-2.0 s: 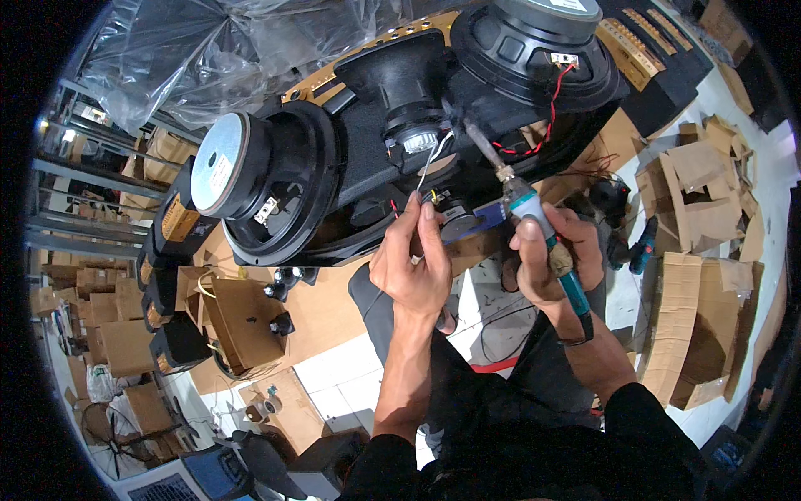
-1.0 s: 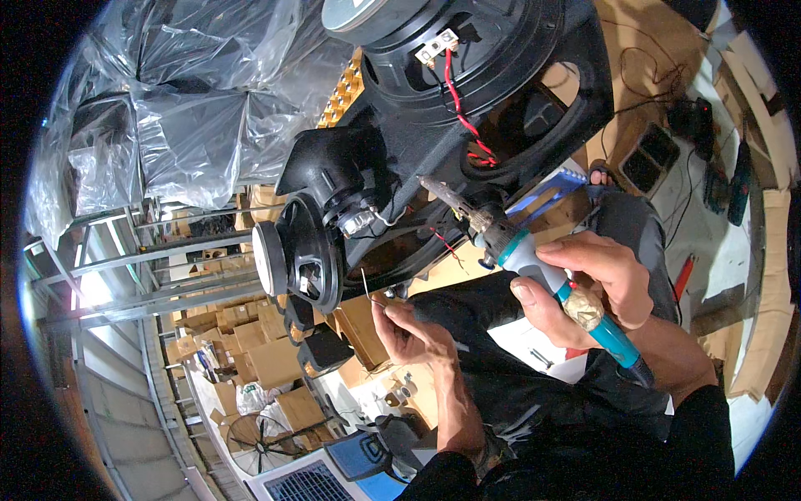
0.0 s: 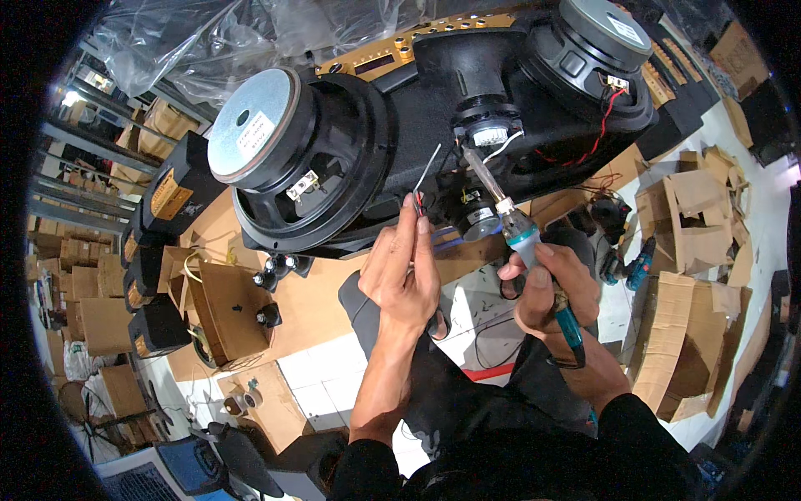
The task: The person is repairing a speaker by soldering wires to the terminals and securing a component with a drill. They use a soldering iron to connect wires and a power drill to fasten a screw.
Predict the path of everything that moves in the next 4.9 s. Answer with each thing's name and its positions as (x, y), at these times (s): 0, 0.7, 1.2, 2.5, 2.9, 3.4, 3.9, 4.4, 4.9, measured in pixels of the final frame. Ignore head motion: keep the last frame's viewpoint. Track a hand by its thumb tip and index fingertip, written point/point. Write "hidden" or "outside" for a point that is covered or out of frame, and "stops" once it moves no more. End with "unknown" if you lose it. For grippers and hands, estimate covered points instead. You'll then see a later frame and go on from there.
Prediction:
solder wire: (424, 173) (444, 171) (446, 171) (445, 166) (442, 168) (449, 165) (449, 167) (432, 168) (448, 167)
left hand: (417, 225)/(406, 196) (435, 217)/(423, 191) (438, 217)/(426, 191) (440, 213)/(427, 186) (437, 213)/(425, 187) (444, 211)/(433, 186) (444, 212)/(433, 186) (432, 214)/(417, 186) (443, 213)/(431, 185)
right hand: (535, 275)/(535, 242) (532, 263)/(529, 229) (531, 263)/(528, 225) (534, 263)/(530, 225) (536, 262)/(532, 222) (532, 262)/(530, 223) stops

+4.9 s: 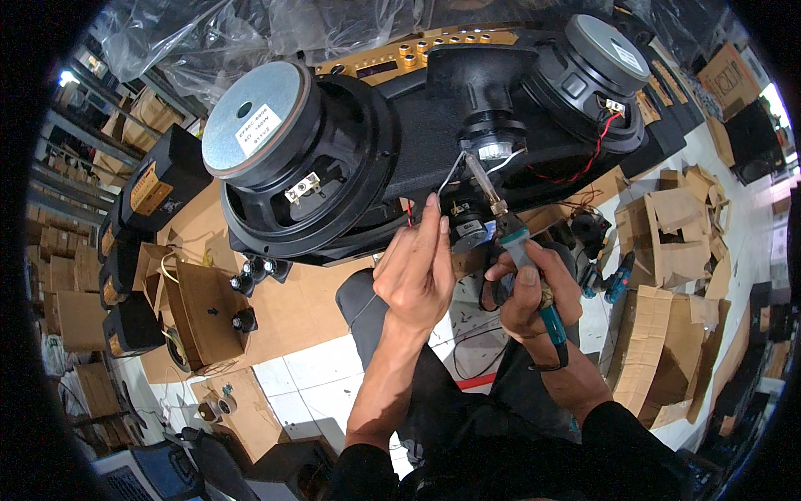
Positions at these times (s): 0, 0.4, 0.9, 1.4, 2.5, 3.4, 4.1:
teal soldering iron: (518, 245) (519, 245) (519, 245) (521, 247) (636, 269) (676, 181) (674, 172)
solder wire: (448, 178) (450, 177) (426, 177) (417, 182) (277, 271) (565, 156) (567, 136)
left hand: (439, 223)/(431, 195) (441, 221)/(434, 194) (424, 224)/(413, 197) (417, 226)/(404, 202) (322, 300)/(290, 279) (549, 204)/(549, 182) (545, 163)/(551, 152)
right hand: (528, 274)/(522, 239) (528, 274)/(523, 238) (527, 274)/(522, 237) (527, 274)/(525, 239) (647, 293)/(640, 252) (685, 187)/(676, 173) (692, 186)/(679, 164)

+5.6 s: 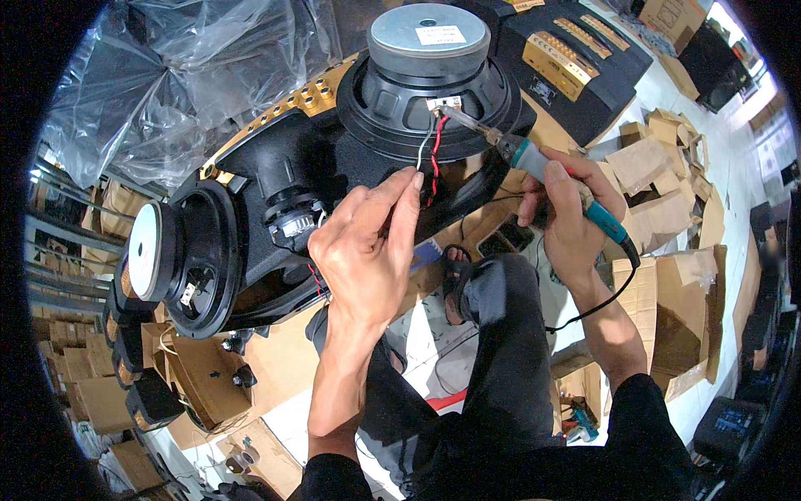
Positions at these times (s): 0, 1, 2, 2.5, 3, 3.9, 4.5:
teal soldering iron: (536, 163) (534, 162) (534, 160) (538, 160) (537, 159) (556, 158) (537, 159)
solder wire: (421, 149) (429, 147) (462, 181) (482, 184) (477, 183) (440, 154) (416, 154)
left hand: (409, 189)/(405, 173) (415, 189)/(412, 172) (438, 244)/(436, 216) (446, 254)/(453, 220) (445, 244)/(444, 218) (420, 208)/(419, 180) (405, 205)/(400, 181)
right hand: (553, 164)/(540, 152) (551, 164)/(539, 153) (550, 162)/(538, 152) (554, 163)/(543, 151) (555, 161)/(543, 150) (576, 161)/(562, 148) (557, 161)/(543, 150)

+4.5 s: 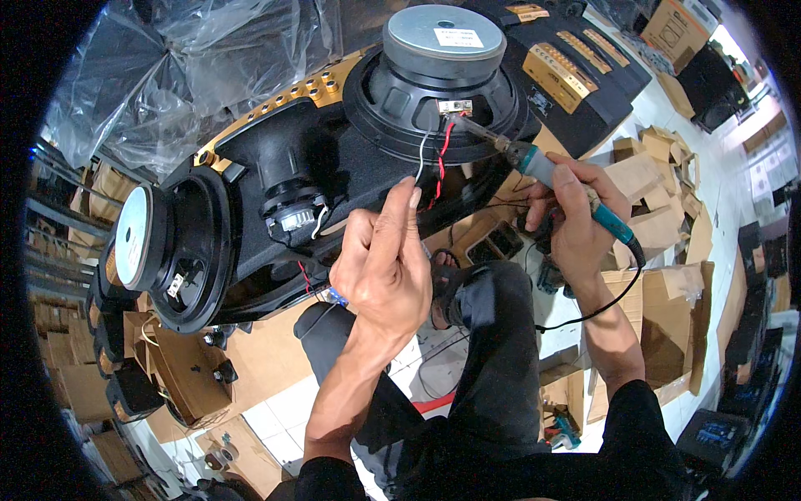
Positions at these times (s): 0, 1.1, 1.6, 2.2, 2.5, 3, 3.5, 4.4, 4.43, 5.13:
teal soldering iron: (541, 168) (545, 162) (544, 163) (544, 164) (544, 164) (550, 161) (567, 165) (558, 164) stops
solder wire: (422, 154) (435, 150) (438, 151) (437, 149) (425, 153) (425, 154) (446, 153) (454, 140) stops
left hand: (406, 205)/(404, 181) (418, 201)/(416, 177) (420, 203)/(418, 179) (418, 199)/(417, 174) (410, 205)/(407, 178) (411, 206)/(408, 182) (427, 201)/(426, 178) (436, 187)/(436, 162) stops
right hand: (561, 172)/(547, 160) (563, 164)/(549, 154) (565, 165)/(549, 154) (563, 166)/(548, 155) (563, 165)/(548, 155) (570, 160)/(553, 152) (590, 165)/(568, 155) (579, 164)/(559, 157) stops

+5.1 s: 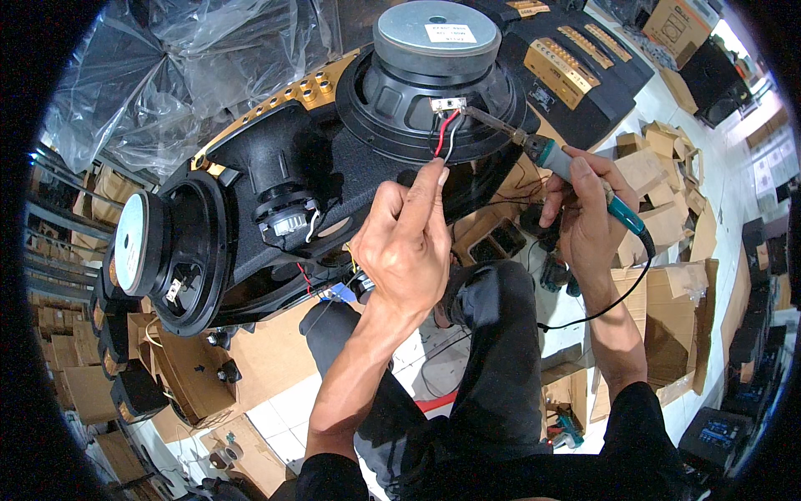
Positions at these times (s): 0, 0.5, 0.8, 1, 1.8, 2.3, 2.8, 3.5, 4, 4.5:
solder wire: (452, 138) (454, 136) (452, 137) (445, 137) (449, 138) (445, 137) (452, 136) (452, 134) (435, 144) (420, 148)
left hand: (434, 186)/(436, 164) (436, 181)/(439, 162) (434, 180)/(436, 161) (427, 186)/(428, 163) (430, 184)/(433, 162) (427, 184)/(426, 163) (432, 182)/(435, 161) (433, 179)/(437, 158) (422, 191)/(419, 163) (408, 199)/(403, 173)

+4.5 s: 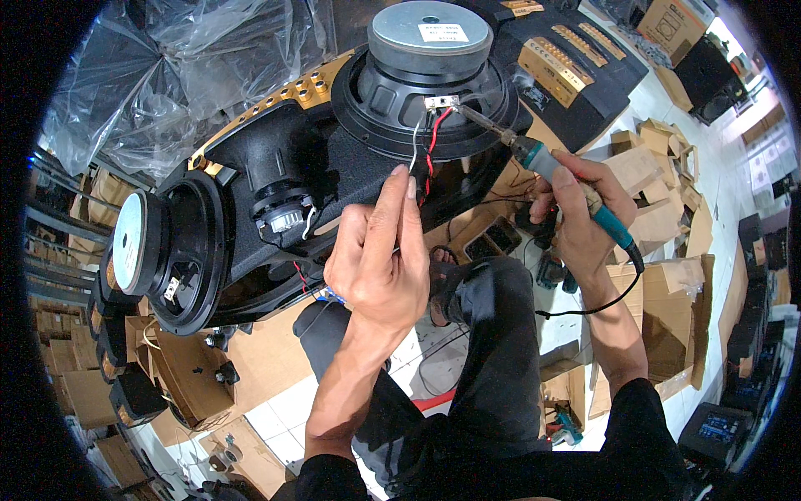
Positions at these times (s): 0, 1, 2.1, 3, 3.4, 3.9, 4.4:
teal soldering iron: (544, 164) (564, 160) (526, 168) (540, 157) (541, 149) (551, 144) (560, 139)
solder wire: (414, 147) (405, 163) hidden hidden hidden hidden hidden
left hand: (403, 196)/(398, 170) (394, 208)/(387, 186) (270, 366)/(272, 371) stops
right hand: (561, 171)/(551, 156) (580, 170)/(570, 153) (538, 182)/(533, 159) (544, 174)/(537, 145) (552, 161)/(534, 134) unknown

